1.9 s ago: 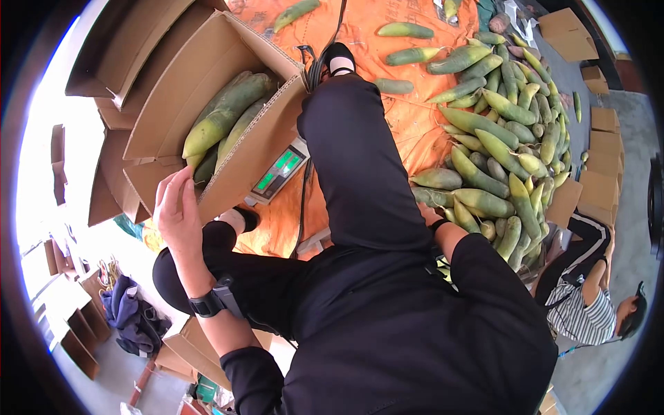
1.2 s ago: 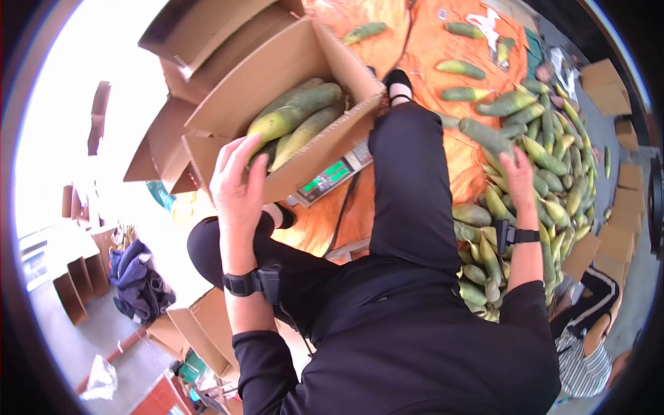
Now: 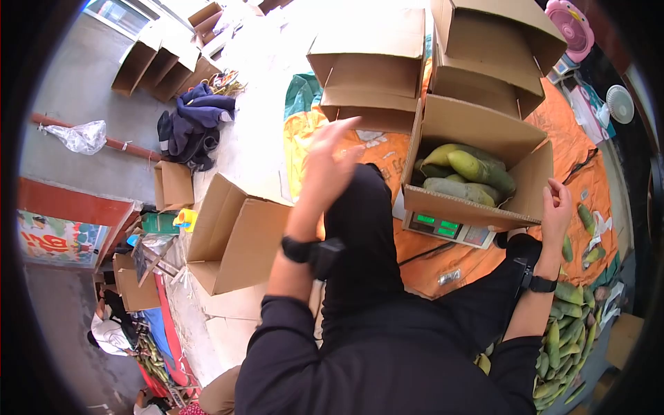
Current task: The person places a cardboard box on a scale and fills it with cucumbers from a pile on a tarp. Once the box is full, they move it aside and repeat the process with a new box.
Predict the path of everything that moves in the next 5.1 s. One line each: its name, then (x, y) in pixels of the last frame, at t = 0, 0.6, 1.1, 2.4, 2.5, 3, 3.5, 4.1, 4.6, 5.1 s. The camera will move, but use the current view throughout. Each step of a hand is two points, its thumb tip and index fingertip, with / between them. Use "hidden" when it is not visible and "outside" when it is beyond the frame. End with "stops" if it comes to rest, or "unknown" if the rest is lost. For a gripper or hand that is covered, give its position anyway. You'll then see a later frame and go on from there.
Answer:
cardboard box: (477, 166) (477, 166) (477, 166) (477, 166) (477, 166) (478, 166) (403, 122) (242, 236) (261, 266) (278, 290)
cardboard box: (237, 237) (243, 231) (233, 162) (358, 4) stops
left hand: (358, 148)/(354, 119) (240, 254)/(233, 251) (204, 202)/(200, 196) (378, 14)/(377, 16) (408, 58)/(394, 55) (407, 146)/(401, 154) (314, 119)/(311, 122) (198, 268)/(194, 268) unknown
right hand: (547, 190)/(549, 182) (555, 191)/(556, 186) (551, 190)/(552, 185) (544, 194)/(550, 183) (545, 192)/(551, 180) (543, 179)/(548, 182) (486, 130)/(492, 133) (277, 205)/(279, 202) unknown

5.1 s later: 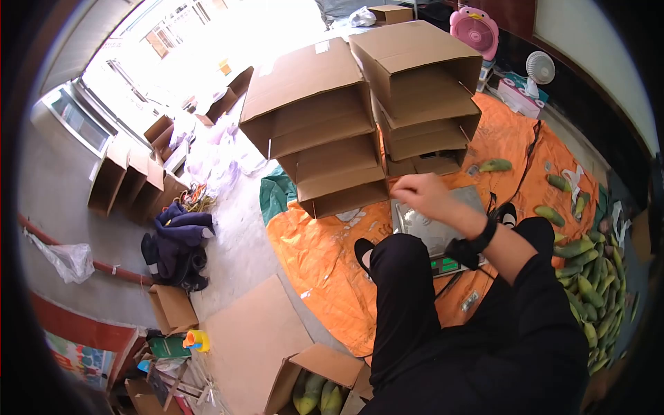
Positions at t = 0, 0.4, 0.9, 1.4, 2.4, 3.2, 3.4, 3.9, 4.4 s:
cardboard box: (308, 95) (308, 95) (315, 91) (311, 97) (385, 109) (449, 173) (451, 173) (455, 181) (455, 181)

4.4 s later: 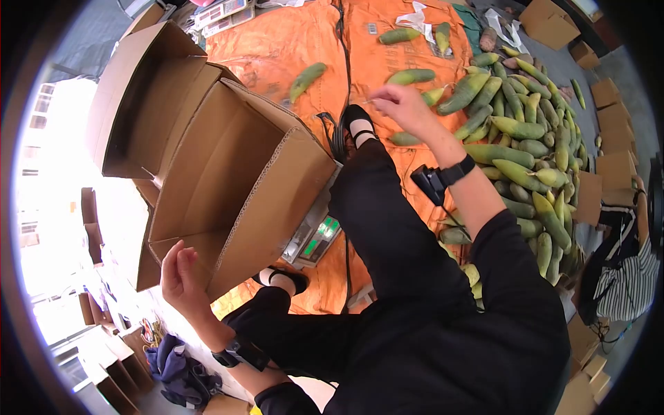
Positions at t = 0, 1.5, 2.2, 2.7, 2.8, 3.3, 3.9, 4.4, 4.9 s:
short pale green cucumber: (405, 138) (398, 105) (199, 248) (238, 246) hidden hidden hidden hidden hidden
light green cucumber: hidden hidden (428, 202) (428, 202) (428, 202) (428, 202) (426, 184) (435, 173) (69, 291)
left hand: (179, 252)/(180, 244) (193, 251)/(190, 241) (223, 255)/(189, 223) (235, 258)/(233, 242) (236, 256)/(233, 242) (199, 243)/(193, 229) (199, 244)/(192, 231) (195, 253)/(189, 240) (194, 258)/(152, 235)
right hand: (375, 105)/(371, 100) (397, 109)/(406, 91) (212, 249)/(203, 216) (428, 168)/(428, 165) (435, 189)/(436, 187) (429, 198)/(438, 184) (423, 193)/(432, 183) (443, 151)/(462, 123) (220, 53)/outside

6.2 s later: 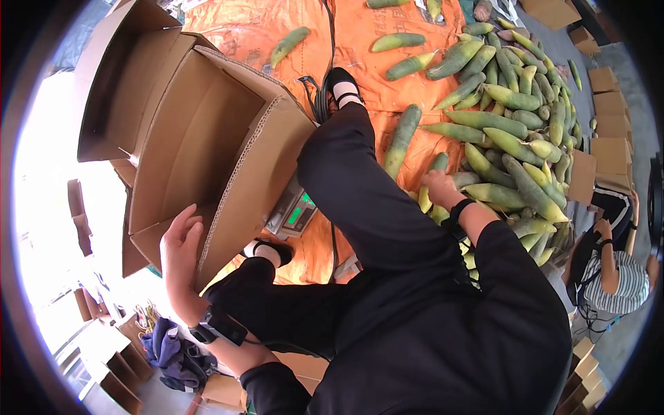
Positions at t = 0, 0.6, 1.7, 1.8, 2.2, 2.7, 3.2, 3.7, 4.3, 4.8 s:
green and yellow cucumber: (433, 182) (439, 172) (241, 48) (210, 122) (197, 184) (218, 200) (240, 150) stops
long grey-green cucumber: (402, 140) (402, 140) (402, 140) (402, 140) (402, 140) (402, 140) (402, 140) (395, 133) outside (128, 200)
left hand: (197, 226)/(193, 208) (178, 225)/(170, 207) (167, 235)/(130, 208) (169, 246)/(135, 208) (179, 250)/(157, 221) (196, 234)/(186, 209) (175, 226)/(167, 206) (152, 233)/(143, 217) (147, 231)/(135, 215) (170, 239)/(123, 213)
right hand: (429, 190)/(426, 183) (421, 202)/(416, 198) (209, 14)/outside (158, 110)/(156, 80) (281, 69)/(267, 63) (398, 170)/(392, 163) (395, 171)/(386, 162) (404, 141)/(393, 130) (467, 5)/outside (136, 114)/(138, 90)

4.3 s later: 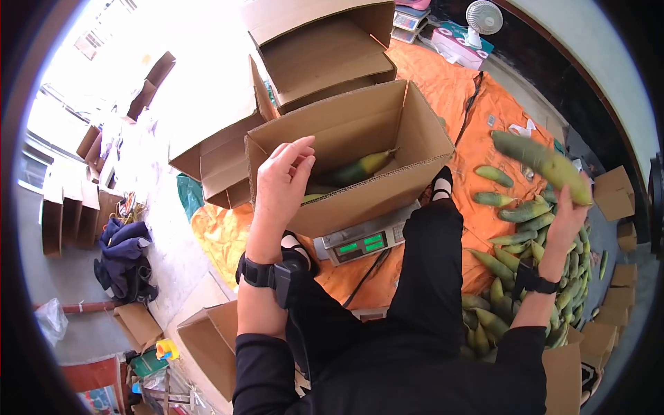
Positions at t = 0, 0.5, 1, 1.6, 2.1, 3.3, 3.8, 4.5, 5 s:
long grey-green cucumber: (542, 164) (386, 136) (342, 170) (347, 175) stops
thick green and yellow cucumber: hidden hidden hidden (451, 312) (463, 294) (376, 203) (337, 174) (346, 180) (353, 185)
left hand: (309, 158)/(312, 139) (332, 182)/(311, 128) (319, 188)/(310, 159) (320, 166)/(322, 152) (361, 217)/(371, 206) (353, 249)/(343, 194) (329, 188)/(326, 162) (323, 175)/(326, 159) (337, 175)/(338, 165)
right hand: (565, 186)/(578, 173) (455, 119)/(442, 100) (492, 183)/(489, 173) (446, 309)/(460, 308) (451, 298)/(460, 296) (458, 205)/(461, 182) (472, 256)/(473, 254) (498, 281)/(501, 277) (495, 265)/(496, 256)

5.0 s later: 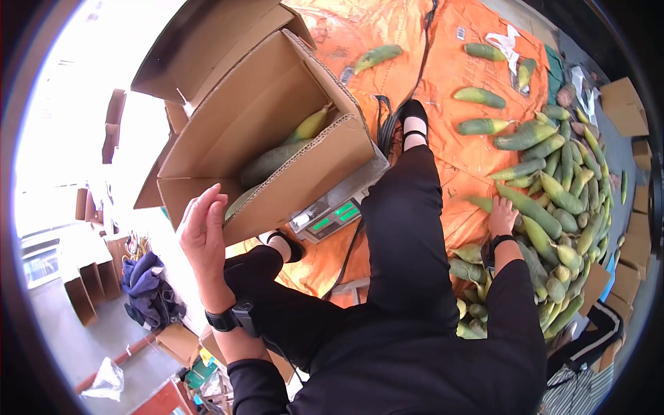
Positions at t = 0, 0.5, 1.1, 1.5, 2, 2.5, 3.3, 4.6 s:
tapered green cucumber: (488, 205) (469, 223) (348, 368) (271, 152) (225, 147) hidden hidden hidden
green cucumber: hidden hidden hidden hidden hidden (463, 270) (493, 268) (218, 200)
left hand: (217, 202)/(217, 188) (217, 203)/(217, 189) (212, 225)/(201, 202) (219, 265)/(205, 250) (179, 214)/(188, 235) (227, 177)/(230, 164) (214, 215)/(211, 202) (160, 237)/(172, 198)
right hand: (497, 210)/(498, 198) (492, 221)/(492, 209) (491, 176)/(505, 144) (295, 161)/(222, 147) (424, 155)/(428, 134) (457, 280)/(459, 274) (494, 282)/(502, 263) (232, 212)/(205, 182)

